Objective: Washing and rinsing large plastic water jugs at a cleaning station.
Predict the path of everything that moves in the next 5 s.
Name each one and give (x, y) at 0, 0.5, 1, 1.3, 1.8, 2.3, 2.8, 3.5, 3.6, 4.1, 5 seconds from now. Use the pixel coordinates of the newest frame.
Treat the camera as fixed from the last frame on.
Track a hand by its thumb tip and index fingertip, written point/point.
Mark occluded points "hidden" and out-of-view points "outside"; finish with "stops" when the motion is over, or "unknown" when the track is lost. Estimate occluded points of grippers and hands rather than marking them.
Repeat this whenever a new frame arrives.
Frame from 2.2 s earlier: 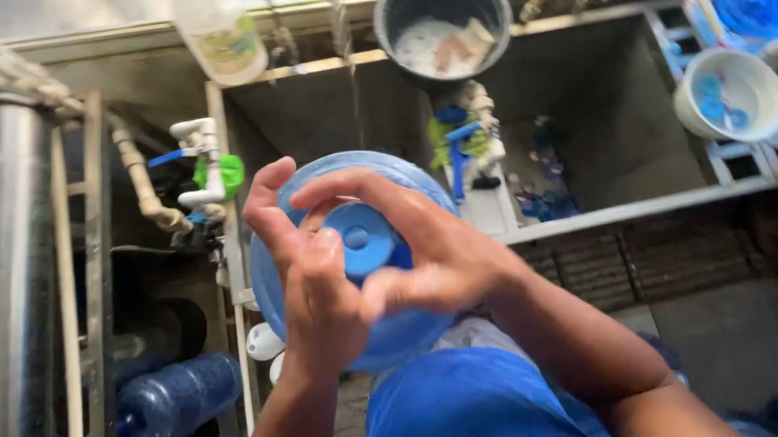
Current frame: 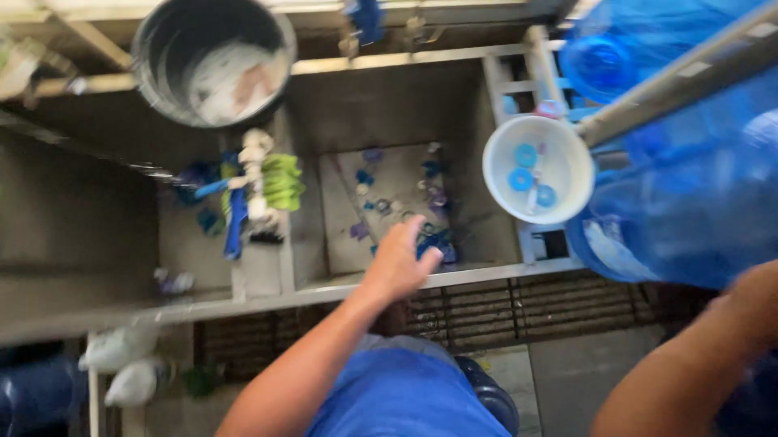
large blue water jug: (687, 212) (594, 225) (594, 225) hidden hidden hidden hidden hidden hidden hidden hidden
blue plastic valve nozzle: hidden hidden (225, 156) (96, 153) outside hidden hidden hidden hidden hidden hidden
left hand: (436, 252)/(419, 216) (203, 219)/(200, 219) (206, 162)/(204, 142) (54, 149)/(58, 144) outside outside outside (211, 432)/outside outside outside outside
right hand: (739, 206)/(740, 204) (299, 220)/(303, 211) (134, 208)/(141, 200) (2, 169)/outside outside outside outside (174, 341)/(149, 309) (176, 349)/(140, 313) outside outside

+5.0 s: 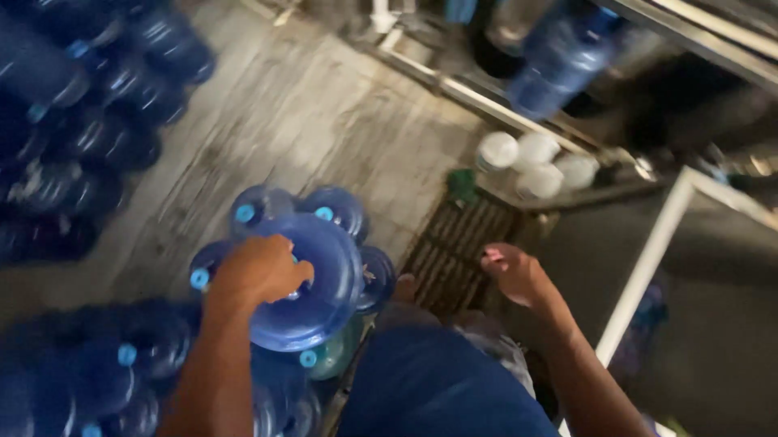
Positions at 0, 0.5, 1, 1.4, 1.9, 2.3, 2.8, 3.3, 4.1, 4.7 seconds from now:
large blue water jug with light blue cap: (301, 282) (723, 263) outside (753, 345) (739, 353) (765, 360) outside outside (735, 345) (720, 321)
left hand: (306, 272)/(290, 257) (574, 237)/(585, 193) (701, 313)/(684, 303) (709, 318)/(691, 308) (704, 333)/(691, 321) (722, 351)/(707, 341) (736, 358)/(708, 336) (763, 342)/(743, 309) (732, 332)/(699, 308) (721, 298)/(692, 287)
right hand: (485, 263)/(488, 250) outside outside outside outside outside outside outside outside outside

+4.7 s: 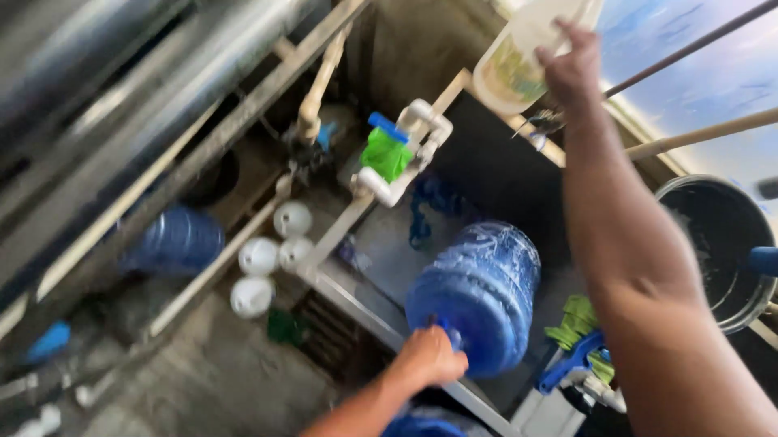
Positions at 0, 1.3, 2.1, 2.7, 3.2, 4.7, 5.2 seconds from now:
large blue water jug with light blue cap: (477, 297) (461, 293) stops
white gallon jug with blue label: (252, 296) (252, 296) (252, 296) (260, 291) (264, 326) (566, 218) (563, 210)
left hand: (456, 356)/(439, 347) (381, 348)/(373, 340) (257, 292)/(255, 293) (254, 285)/(257, 287) (265, 330)/(239, 339) (714, 277)/(704, 261) (699, 277)/(691, 263)
right hand: (542, 50)/(559, 23) (406, 330)/(408, 311) (298, 282)/(315, 255) (297, 278)/(312, 253) (297, 294)/(314, 251) (704, 313)/(722, 300) (699, 311)/(696, 310)

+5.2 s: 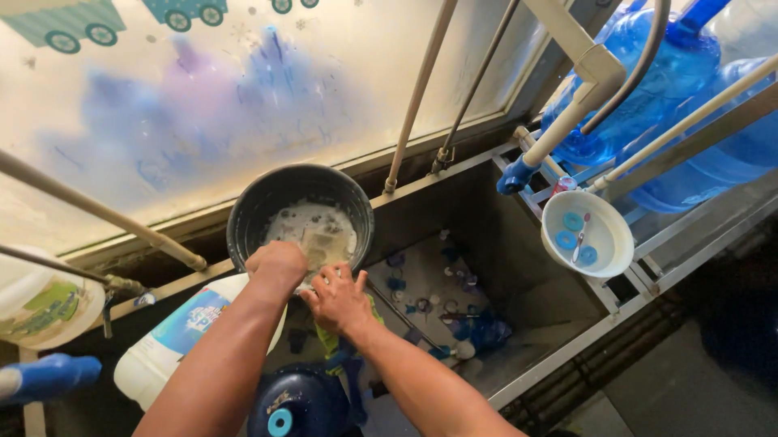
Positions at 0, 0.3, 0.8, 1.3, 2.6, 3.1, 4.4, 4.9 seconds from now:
white gallon jug with blue label: (188, 340) (176, 323) (178, 320) (184, 323) (176, 311) (181, 307) (185, 292) (191, 281)
right hand: (303, 294)/(315, 286) (302, 296)/(318, 281) (302, 298)/(319, 282) (306, 298)/(316, 282) (311, 298)/(312, 281) (313, 295)/(310, 278) (314, 294)/(308, 274) (317, 296)/(309, 271)

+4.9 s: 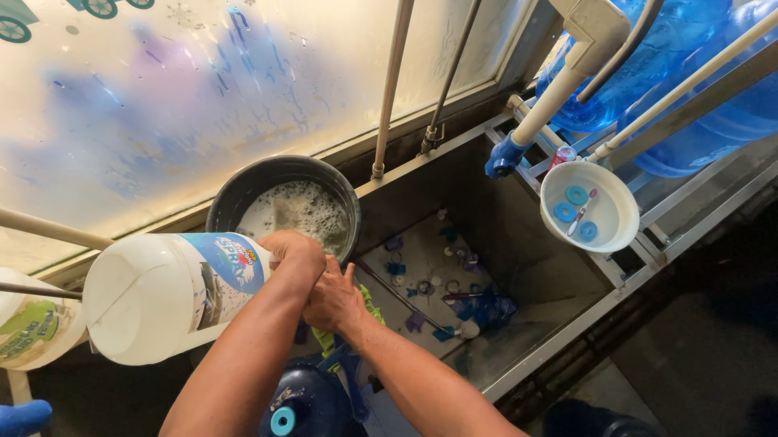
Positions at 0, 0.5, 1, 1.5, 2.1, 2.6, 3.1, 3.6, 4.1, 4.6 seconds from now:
white gallon jug with blue label: (174, 291) (174, 287) (175, 280) (173, 271) (170, 264) (167, 256) (168, 273) (167, 369) outside outside
left hand: (280, 271)/(282, 268) (278, 269)/(280, 264) (281, 273)/(278, 264) (280, 269)/(276, 259) (267, 272)/(264, 261) (249, 275)/(246, 265) (244, 273)/(241, 265) (272, 274)/(263, 273) (265, 379)/(234, 379) outside
right hand: (302, 300)/(293, 274) (302, 302)/(294, 272) (301, 305)/(294, 274) (302, 304)/(294, 275) (298, 303)/(293, 275) (299, 301)/(295, 274) (286, 311)/(290, 275) (297, 304)/(297, 284) (312, 357)/(314, 322) outside

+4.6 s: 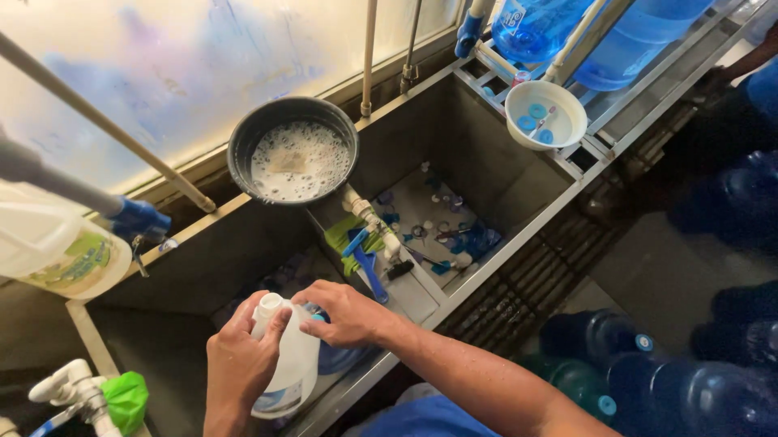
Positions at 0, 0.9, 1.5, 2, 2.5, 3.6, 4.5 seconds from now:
white gallon jug with blue label: (286, 364) (287, 409) (283, 413) (278, 416) (277, 415) (288, 409) outside
left hand: (287, 308)/(269, 295) (272, 366)/(274, 347) (251, 378)/(259, 360) (248, 382)/(255, 368) (246, 384)/(252, 370) (280, 390)/(270, 355) outside
right hand: (303, 327)/(295, 300) (325, 352)/(323, 356) (340, 375)/(354, 378) (338, 377)/(355, 376) (336, 376)/(355, 374) (354, 366)/(362, 360) (350, 385)/(360, 372)

